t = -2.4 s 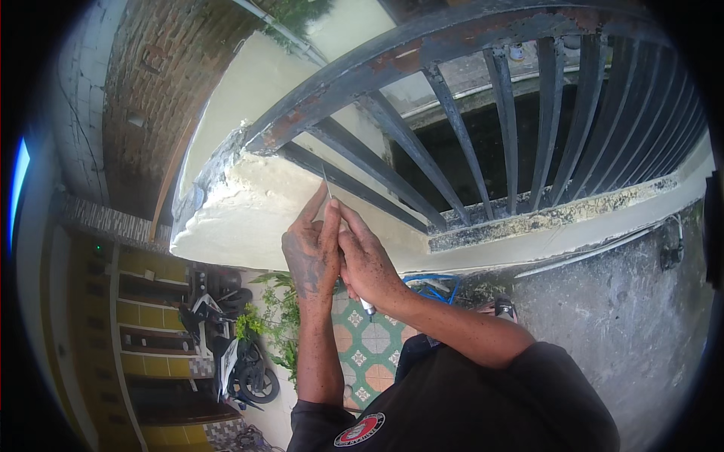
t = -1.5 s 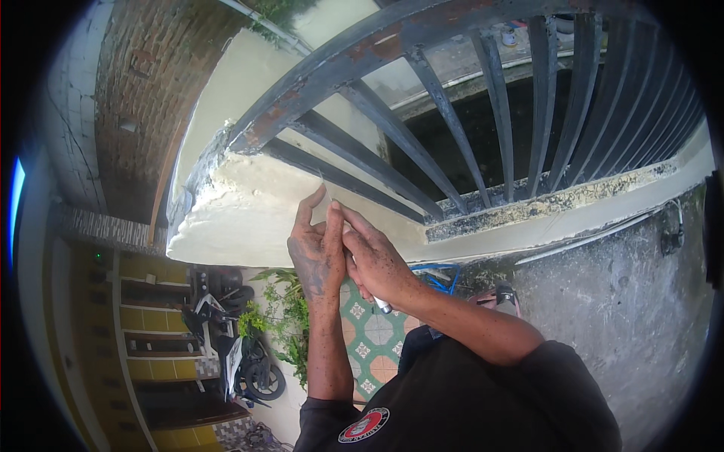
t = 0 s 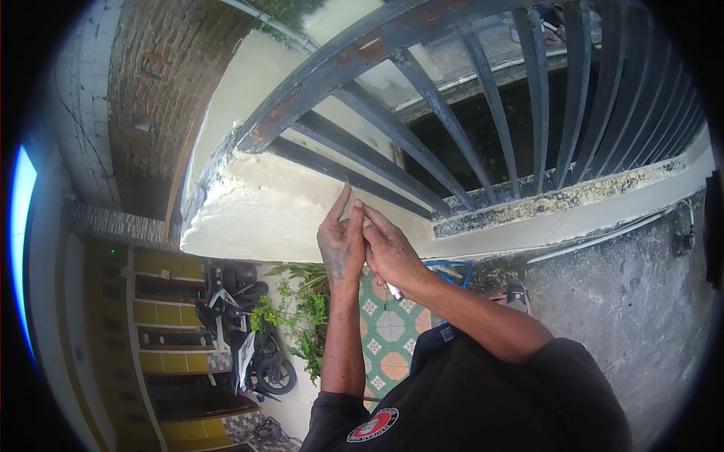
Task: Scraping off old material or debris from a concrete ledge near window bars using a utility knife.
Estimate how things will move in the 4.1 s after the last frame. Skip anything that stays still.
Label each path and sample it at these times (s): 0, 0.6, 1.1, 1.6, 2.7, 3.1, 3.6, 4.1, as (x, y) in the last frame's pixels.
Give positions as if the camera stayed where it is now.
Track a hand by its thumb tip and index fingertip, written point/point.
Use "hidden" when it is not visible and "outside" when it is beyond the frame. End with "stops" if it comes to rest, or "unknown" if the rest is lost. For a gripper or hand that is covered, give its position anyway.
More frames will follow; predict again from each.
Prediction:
white-handled knife: (369, 240) (360, 231) (328, 211) (314, 208) (322, 202) (293, 193) (300, 204) (303, 190)
left hand: (354, 201)/(339, 186) (345, 194)/(328, 179) (221, 131)/(216, 122) (241, 100)/(256, 113) (236, 94)/(245, 95) (237, 88)/(253, 95) stops
right hand: (360, 218)/(349, 207) (354, 216)/(344, 200) (320, 196)/(320, 210) (291, 185)/(293, 200) (299, 173)/(299, 187) (274, 164)/(274, 175) (279, 174)/(279, 187) (283, 167)/(285, 182)

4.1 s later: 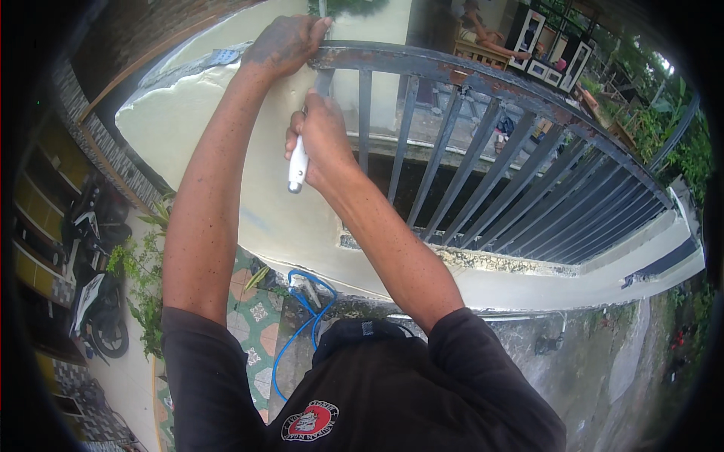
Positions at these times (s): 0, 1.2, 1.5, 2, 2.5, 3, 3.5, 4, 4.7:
white-handled knife: (309, 128) (301, 158) (296, 149) (286, 132) (315, 147) (297, 137) (292, 132) (321, 187) (313, 144)
left hand: (325, 22)/(314, 37) (320, 28)/(302, 34) (319, 25)/(301, 30) (319, 19)/(302, 29) (313, 21)/(298, 27) (318, 20)/(301, 24) (313, 19)/(298, 26) (314, 20)/(297, 20) (325, 26)/(302, 31)
right hand: (311, 99)/(300, 111) (304, 126)/(293, 141) (299, 118)/(287, 133) (292, 105)/(280, 109) (320, 124)/(309, 128) (302, 111)/(289, 118) (304, 107)/(292, 116) (325, 174)/(315, 169) (310, 139)/(311, 113)

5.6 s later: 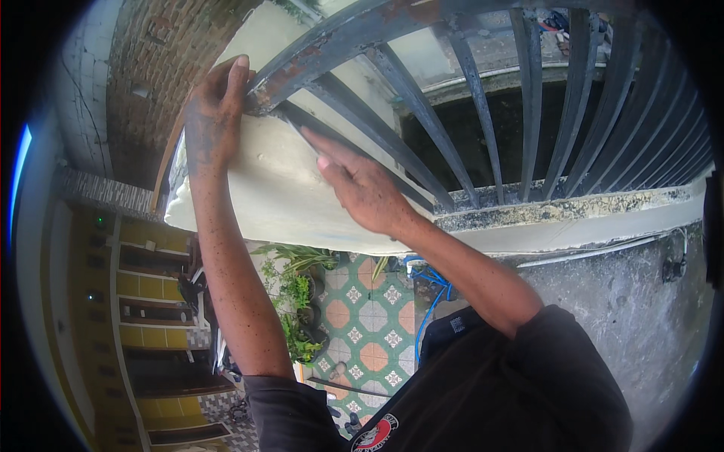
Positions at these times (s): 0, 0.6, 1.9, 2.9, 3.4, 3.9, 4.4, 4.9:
white-handled knife: (324, 165) (334, 157) (321, 191) (293, 186) (294, 188) (334, 207) (397, 226) (338, 210)
right hand: (321, 157)/(315, 124) (319, 151)/(310, 121) (309, 163)/(314, 136) (280, 154)/(290, 126) (291, 161)/(299, 132) (332, 181)/(338, 154) (399, 196)/(400, 182) (332, 184)/(334, 159)

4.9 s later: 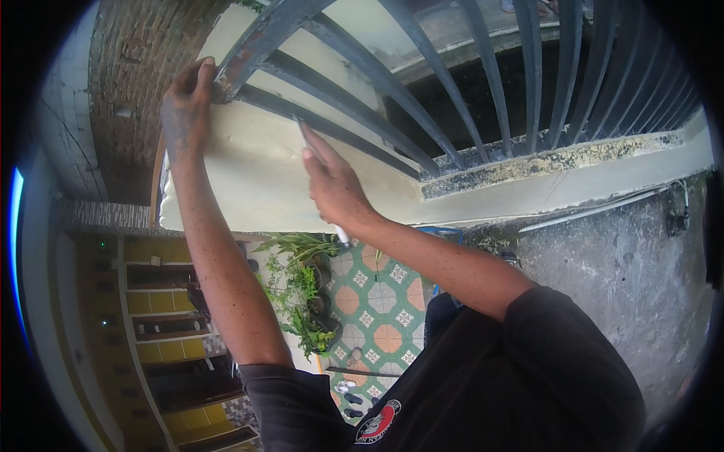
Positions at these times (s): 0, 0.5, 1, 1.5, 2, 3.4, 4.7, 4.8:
white-handled knife: (319, 179) (345, 187) (285, 162) (316, 174) (326, 148) (351, 144) (401, 165) (390, 155)
left hand: (212, 60)/(206, 61) (213, 56)/(208, 58) (215, 56)/(211, 58) (217, 55)/(209, 55) (213, 52)/(212, 58) (237, 40)/(225, 48) (270, 62)/(243, 51) (234, 40)/(243, 52)
right hand: (309, 153)/(311, 132) (333, 162)/(338, 140) (273, 147)/(278, 117) (309, 172)/(310, 143) (306, 145)/(307, 106) (325, 138)/(327, 102) (381, 150)/(380, 140) (368, 142)/(366, 131)

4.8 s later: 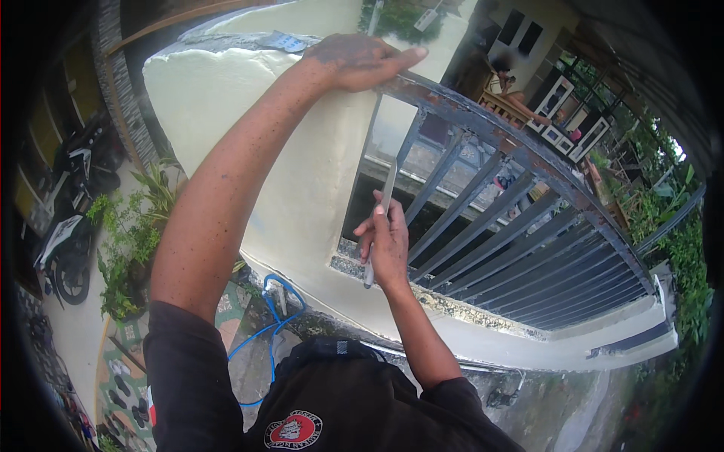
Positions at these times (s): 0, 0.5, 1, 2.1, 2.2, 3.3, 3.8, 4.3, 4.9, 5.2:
white-handled knife: (380, 224) (485, 166) (478, 114) (440, 413) (418, 416) outside outside outside outside outside
left hand: (425, 73)/(390, 67) (419, 64)/(381, 76) (390, 114)/(399, 63) (400, 107)/(403, 72) (400, 107)/(403, 73) unknown
right hand: (381, 205)/(376, 194) (485, 170)/(488, 144) (491, 138)/(495, 131) (439, 398)/(437, 403) (417, 406)/(416, 410) outside outside outside (349, 451)/(349, 451) outside

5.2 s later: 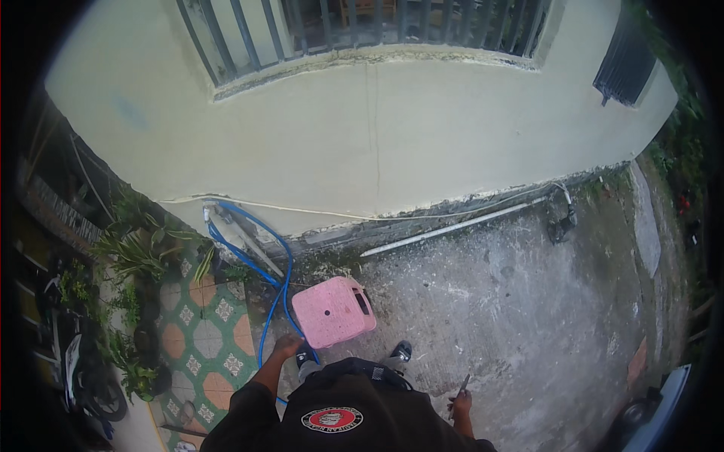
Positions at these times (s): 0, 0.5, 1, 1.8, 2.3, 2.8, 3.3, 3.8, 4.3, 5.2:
white-handled knife: (460, 395) (480, 378) (497, 360) (513, 301) (557, 117) (543, 74) (543, 75) (536, 72) (543, 75) (549, 56)
pink plastic stool: (333, 313) (342, 315) (337, 310) (369, 288) (369, 288) (369, 288) hidden hidden hidden hidden
left hand: (302, 337)/(298, 338) (315, 349)/(306, 351) (358, 339)/(359, 342) (411, 213)/(407, 216) (501, 83)/(502, 79) (521, 12)/outside outside/(495, 1) (499, 2)/(491, 4) (523, 23)/(520, 6) (529, 21)/(521, 23)
right hand: (461, 388)/(461, 388) (453, 422)/(447, 422) (497, 358)/(500, 356) (512, 300)/(514, 299) (559, 121)/(558, 118) (549, 81)/(549, 83) (551, 83)/(551, 85) (542, 81)/(543, 83) (548, 83)/(548, 85) (553, 65)/(553, 68)

